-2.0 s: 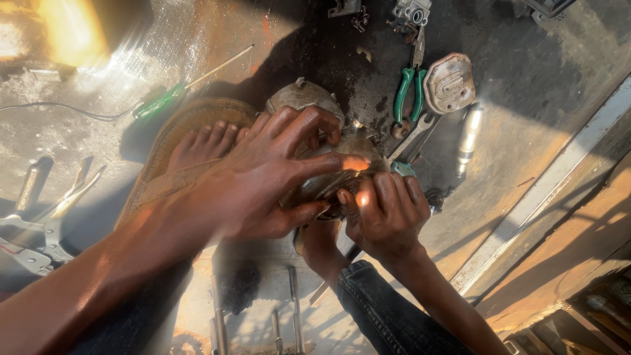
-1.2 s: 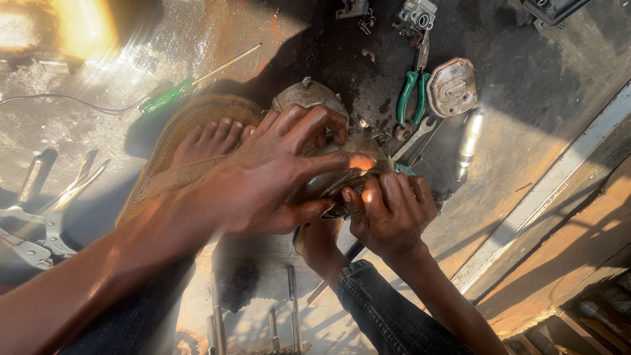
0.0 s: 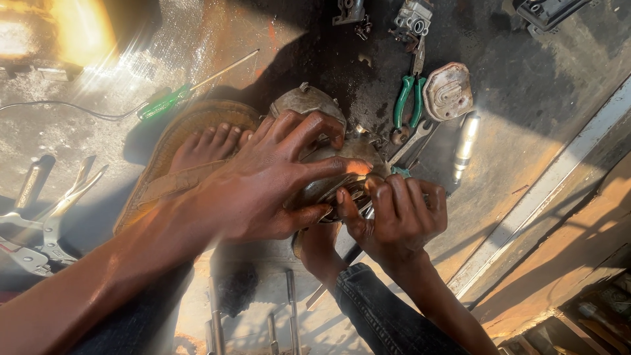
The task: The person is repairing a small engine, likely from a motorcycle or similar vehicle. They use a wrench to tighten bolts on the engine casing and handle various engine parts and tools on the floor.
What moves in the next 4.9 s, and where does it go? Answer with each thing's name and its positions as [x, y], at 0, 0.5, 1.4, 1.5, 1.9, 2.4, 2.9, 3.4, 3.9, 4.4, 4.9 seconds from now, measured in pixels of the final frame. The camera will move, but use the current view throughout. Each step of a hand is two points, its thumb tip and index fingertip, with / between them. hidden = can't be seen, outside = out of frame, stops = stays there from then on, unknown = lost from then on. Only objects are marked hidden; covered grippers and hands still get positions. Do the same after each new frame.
green-handled screwdriver: [190, 88] [190, 88] [190, 88] [190, 88] [190, 88] [190, 88] [190, 88] [201, 87] [114, 142] [167, 194] [183, 186]
left hand: [320, 218]/[352, 174] [323, 220]/[358, 171] [323, 222]/[358, 175] [324, 219]/[358, 172] [322, 220]/[358, 174] [319, 214]/[351, 167] [226, 116]/[235, 65] [232, 158]/[244, 132] [98, 176]/[102, 141] [161, 209]/[178, 186] [179, 188]/[192, 175]
right hand: [350, 192]/[374, 184] [348, 194]/[362, 199] [351, 206]/[365, 196] [346, 229]/[357, 211] [344, 228]/[351, 213] [345, 230]/[352, 211] [344, 219]/[360, 215] [333, 218]/[357, 217] [310, 208]/[316, 200] [309, 205]/[316, 200] [307, 202]/[316, 195]

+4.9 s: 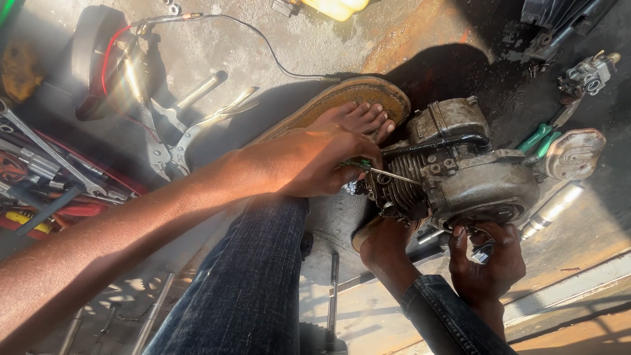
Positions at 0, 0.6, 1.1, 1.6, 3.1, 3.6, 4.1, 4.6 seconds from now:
green-handled screwdriver: [373, 170] [392, 178] [404, 176] [396, 174] [368, 164] [372, 166] [370, 167] [380, 171]
left hand: [366, 170]/[382, 163] [358, 185]/[387, 152] [391, 178]/[409, 142] [397, 183]/[404, 149] [373, 178]/[371, 154] [373, 180]/[368, 165] [370, 180]/[366, 168] [390, 182]/[402, 156]
right hand: [461, 224]/[480, 223] [461, 231]/[477, 228] [468, 237]/[478, 226] [476, 225]/[485, 238] [476, 239]/[487, 233] [476, 241]/[491, 241] [474, 231]/[485, 240] [473, 239]/[487, 233]

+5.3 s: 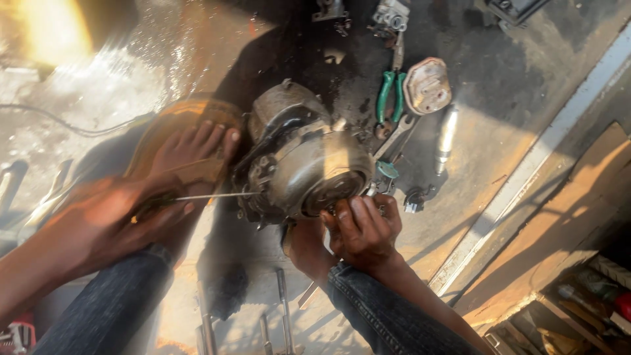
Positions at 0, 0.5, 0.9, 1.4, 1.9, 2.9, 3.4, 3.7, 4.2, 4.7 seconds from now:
green-handled screwdriver: [175, 199] [192, 196] [209, 195] [204, 190] [172, 192] [170, 197] [184, 194] [174, 185] [124, 157] [162, 124]
open-end steel wrench: [390, 141] [390, 141] [390, 141] [390, 141] [390, 141] [390, 141] [390, 141] [390, 141] [390, 141] [406, 148]
socket wrench with chrome socket: [371, 190] [371, 190] [384, 193] [363, 201] [357, 218] [354, 247] [341, 244] [394, 213] [377, 223] [392, 219]
left hand: [230, 153]/[240, 114] [251, 153]/[256, 122] [210, 214]/[205, 193] [195, 204]/[215, 196] [167, 204]/[182, 186] [164, 211]/[177, 196] [178, 203]/[190, 186] [179, 186]/[194, 157] [236, 161]/[239, 140] [244, 149]/[238, 106]
right hand: [326, 211]/[339, 208] [336, 213]/[348, 215] [389, 195]/[401, 185] [360, 193]/[364, 180] [357, 209]/[356, 198] [356, 256]/[341, 241] [355, 244]/[348, 239] [399, 205]/[408, 196] [355, 225]/[359, 214] [397, 154]/[420, 143]

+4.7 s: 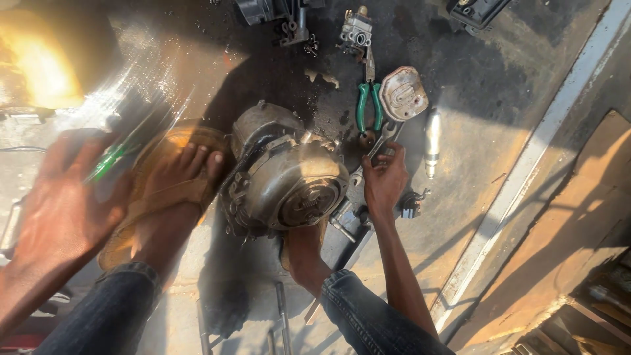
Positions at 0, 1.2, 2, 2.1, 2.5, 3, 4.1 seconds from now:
open-end steel wrench: [374, 151] [357, 206] [344, 203] [345, 205] [338, 222] [349, 205] [348, 207]
left hand: [190, 159]/[184, 122] [287, 222]/[339, 174] [293, 223]/[339, 172] [289, 217]/[338, 171] [293, 219]/[336, 169] [299, 220]/[339, 166] [300, 221]/[338, 165]
right hand: [365, 157]/[386, 144] [367, 205]/[370, 197] [369, 200]/[357, 193] [364, 207]/[355, 198] [343, 233]/[337, 224] [365, 205]/[356, 201] [366, 209]/[358, 202]

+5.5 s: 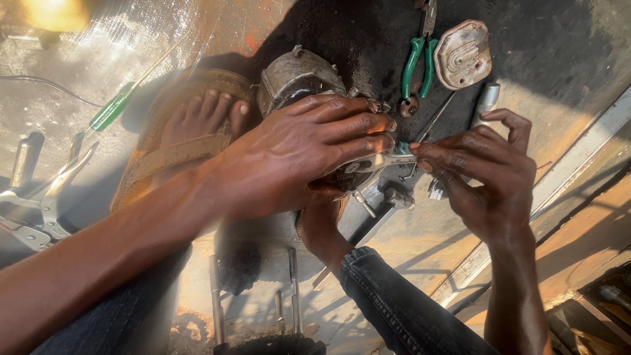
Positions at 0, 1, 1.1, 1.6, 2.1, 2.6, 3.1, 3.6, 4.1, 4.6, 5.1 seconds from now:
open-end steel wrench: [402, 159] [396, 187] [416, 186] [403, 176] [361, 198] [403, 174] [363, 196] [407, 180] [399, 168] [380, 192] [402, 191]
right hand: [420, 157]/[419, 153] [397, 194]/[394, 183] [418, 189]/[415, 179] [408, 181]/[404, 169] [363, 206]/[359, 206] [412, 178]/[411, 170] [368, 199]/[362, 195] [419, 186]/[418, 176] [419, 167]/[406, 163] [378, 197]/[367, 206] [400, 200]/[392, 196]

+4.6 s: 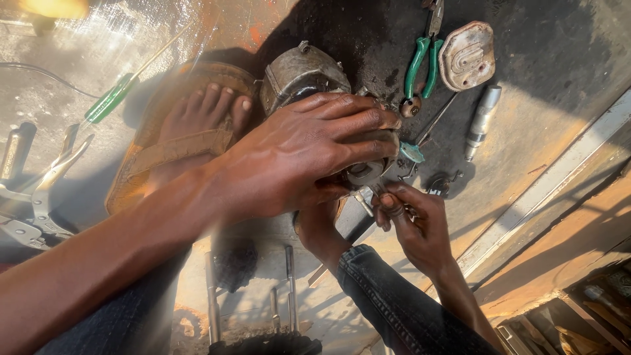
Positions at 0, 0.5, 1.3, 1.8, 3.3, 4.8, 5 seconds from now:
open-end steel wrench: [385, 193] [406, 192] [395, 171] [409, 177] [407, 184] [380, 192] [379, 195]
left hand: [334, 199]/[389, 145] [335, 199]/[389, 146] [335, 195]/[390, 144] [336, 195]/[392, 143] [333, 196]/[391, 143] [318, 193]/[380, 158] [320, 196]/[381, 161]
right hand: [382, 198]/[371, 207] [403, 201]/[396, 197] [407, 172]/[404, 166] [420, 177]/[426, 169] [413, 188]/[414, 181] [384, 193]/[393, 190] [381, 197]/[380, 198]

